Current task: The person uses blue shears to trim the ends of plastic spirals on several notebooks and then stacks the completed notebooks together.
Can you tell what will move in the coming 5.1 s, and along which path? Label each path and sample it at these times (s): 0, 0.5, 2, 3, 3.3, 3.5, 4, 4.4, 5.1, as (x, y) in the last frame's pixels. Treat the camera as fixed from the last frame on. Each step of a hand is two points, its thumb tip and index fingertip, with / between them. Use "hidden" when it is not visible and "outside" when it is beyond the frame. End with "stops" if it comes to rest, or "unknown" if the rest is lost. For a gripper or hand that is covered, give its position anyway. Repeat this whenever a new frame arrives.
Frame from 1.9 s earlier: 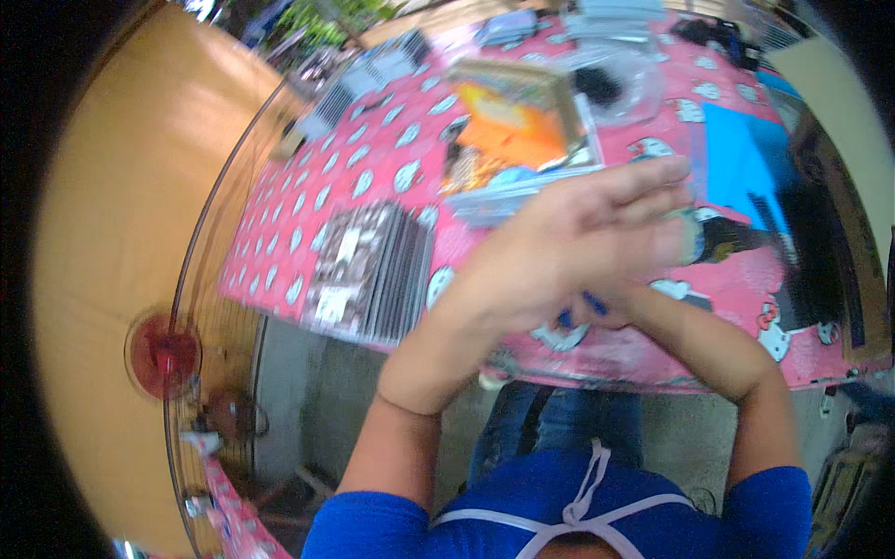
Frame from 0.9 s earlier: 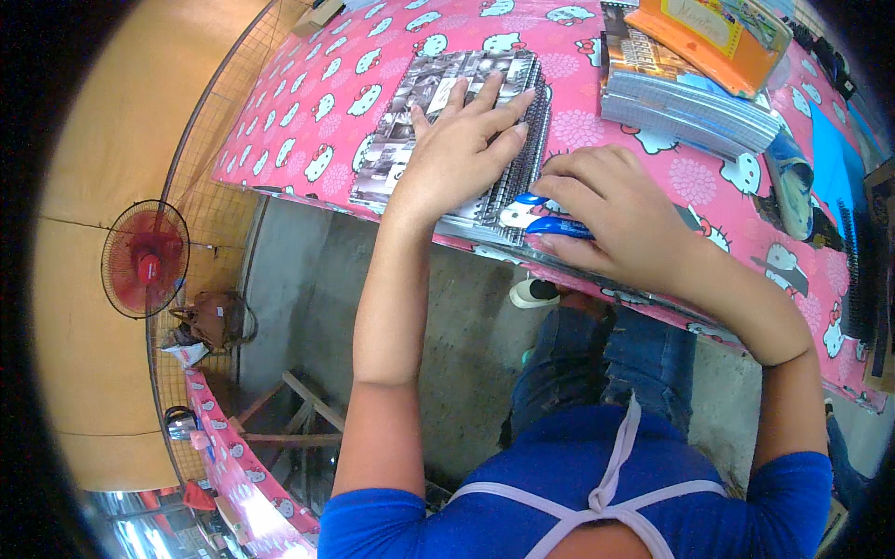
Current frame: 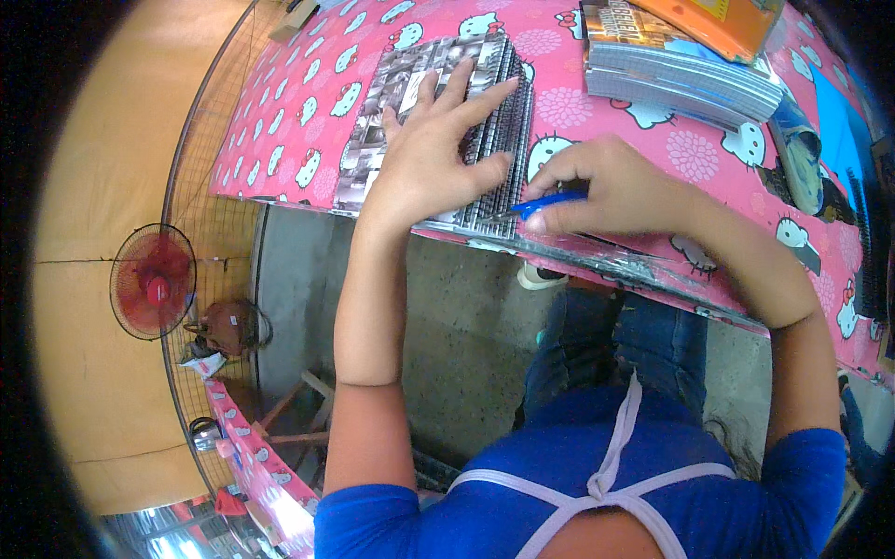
blue-handled shears: (538, 205) (544, 205) (555, 225) (549, 213) (562, 223) (557, 218) (549, 217) (554, 218) (564, 223)
left hand: (502, 170)/(514, 83) (492, 176)/(517, 89) (488, 179)/(517, 105) (488, 178)/(514, 98) stops
right hand: (536, 232)/(539, 211) (541, 231)/(534, 184) (530, 222)/(550, 223) (547, 234)/(542, 193) (530, 224)/(557, 218) (555, 240)/(559, 199) (548, 239)/(545, 195) (537, 229)/(557, 212) (539, 221)/(571, 216)

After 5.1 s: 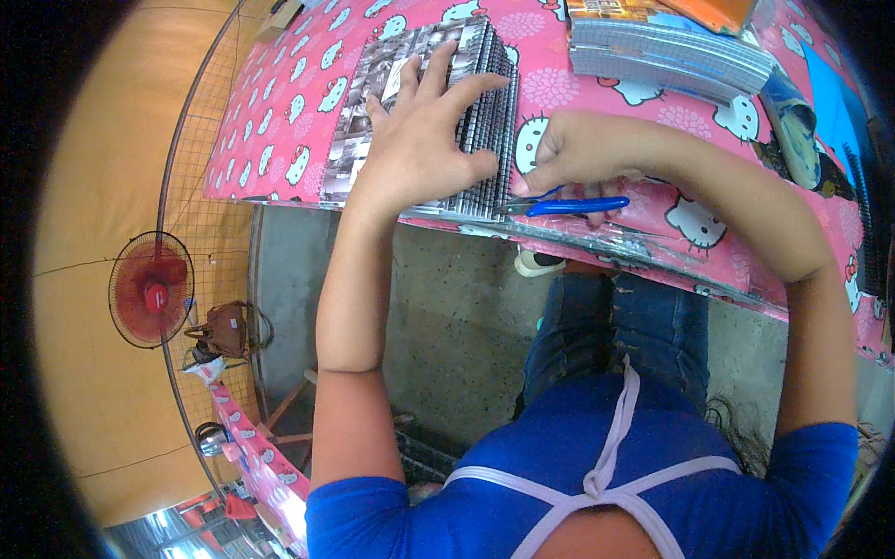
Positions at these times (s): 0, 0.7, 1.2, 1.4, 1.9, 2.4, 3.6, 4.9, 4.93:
blue-handled shears: (552, 204) (554, 208) (543, 198) (544, 198) (541, 203) (559, 201) (671, 166) (627, 159) (615, 161)
right hand: (528, 205)/(561, 199) (541, 219)/(561, 195) (557, 216)/(545, 174) (560, 215)/(547, 174) (553, 216)/(547, 181) (569, 210)/(583, 174) (533, 103)/(519, 137) (636, 178)/(638, 145) (619, 185)/(619, 149)

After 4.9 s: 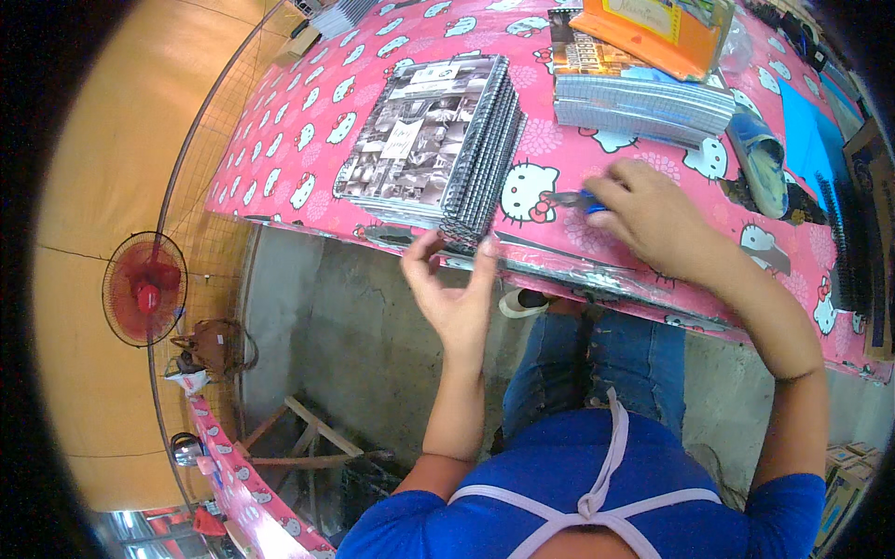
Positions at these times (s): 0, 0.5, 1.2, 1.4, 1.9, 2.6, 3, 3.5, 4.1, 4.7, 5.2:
blue-handled shears: (589, 201) (507, 188) (512, 197) (506, 203) (512, 210) (526, 210) (534, 216) (532, 216) (523, 224) (526, 226) (552, 221)
bunch of black spiral offcuts: hidden hidden hidden hidden (438, 249) (447, 256) (440, 254) (454, 255) (458, 255) (455, 262) (468, 260)
left hand: (479, 244)/(434, 236) (460, 225)/(439, 216) (458, 229)/(436, 219) (453, 228)/(433, 220) (450, 222)/(441, 222) (458, 229)/(441, 226) (464, 235)/(441, 230) (478, 240)/(452, 234) (485, 239)/(460, 235) (479, 244)/(459, 241) (485, 251)/(468, 244)
right hand: (592, 223)/(594, 191) (501, 217)/(494, 174) (500, 226)/(535, 166) (502, 234)/(544, 188) (502, 240)/(546, 198) (510, 237)/(549, 184) (517, 243)/(559, 196) (516, 241)/(554, 193) (524, 251)/(557, 209) (527, 253)/(563, 217) (552, 251)/(590, 217)

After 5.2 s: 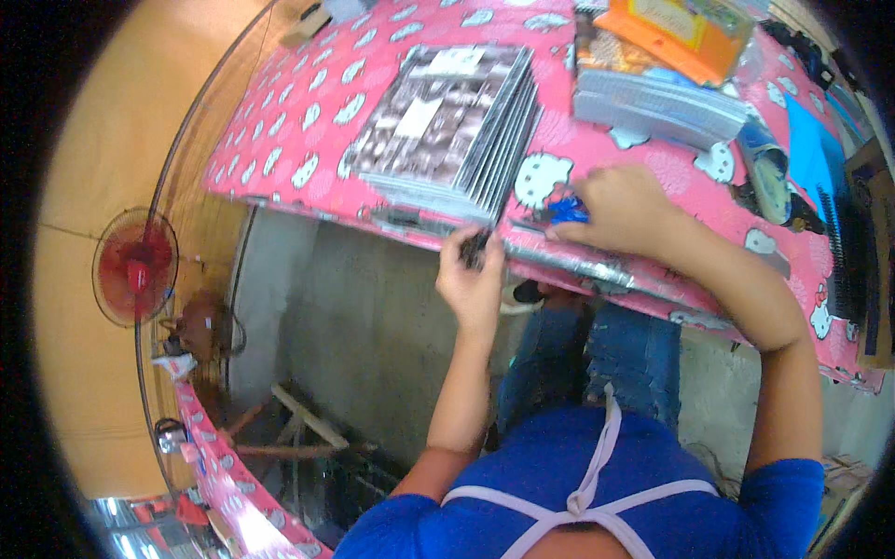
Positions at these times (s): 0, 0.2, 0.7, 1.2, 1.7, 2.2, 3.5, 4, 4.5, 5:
blue-handled shears: (562, 211) (657, 205) (669, 219) (689, 190) (520, 188) (531, 211) (531, 199) (542, 198) (540, 203) (539, 211)
bunch of black spiral offcuts: (474, 247) (556, 264) hidden hidden hidden hidden hidden hidden hidden hidden
left hand: (492, 239)/(474, 231) (578, 265)/(570, 252) (743, 20)/(748, 27) (704, 57)/(682, 17) (510, 120)/(512, 78) (504, 146)/(515, 78) (490, 163)/(523, 83) (491, 161)/(522, 84) unknown
right hand: (560, 241)/(598, 211) (661, 181)/(645, 239) (658, 163)/(635, 218) (685, 166)/(667, 205) (527, 214)/(522, 168) (514, 204)/(521, 208) (534, 219)/(534, 181) (538, 220)/(538, 183) (542, 224)/(546, 195) (530, 216)/(545, 217)

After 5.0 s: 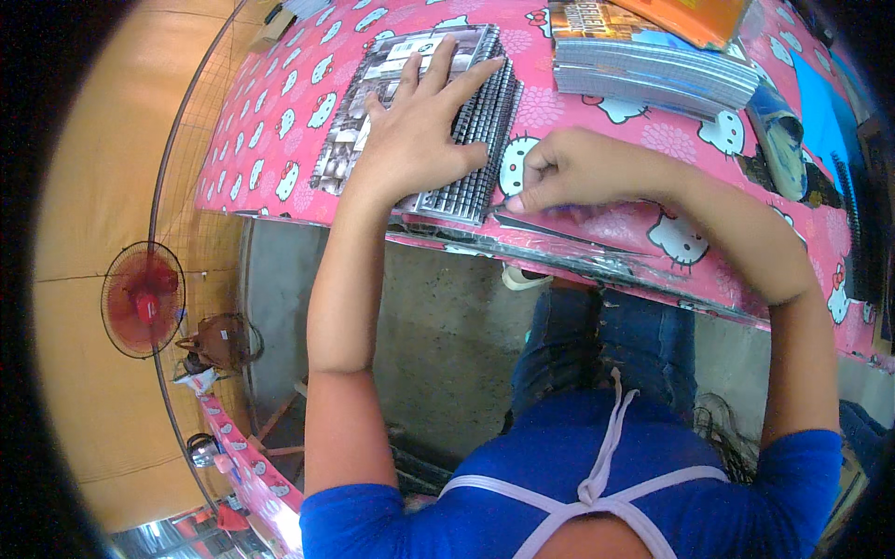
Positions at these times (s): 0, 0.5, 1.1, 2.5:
right hand: (521, 212)/(539, 208) (530, 221)/(536, 183) (535, 222)/(531, 180) (536, 224)/(535, 186)

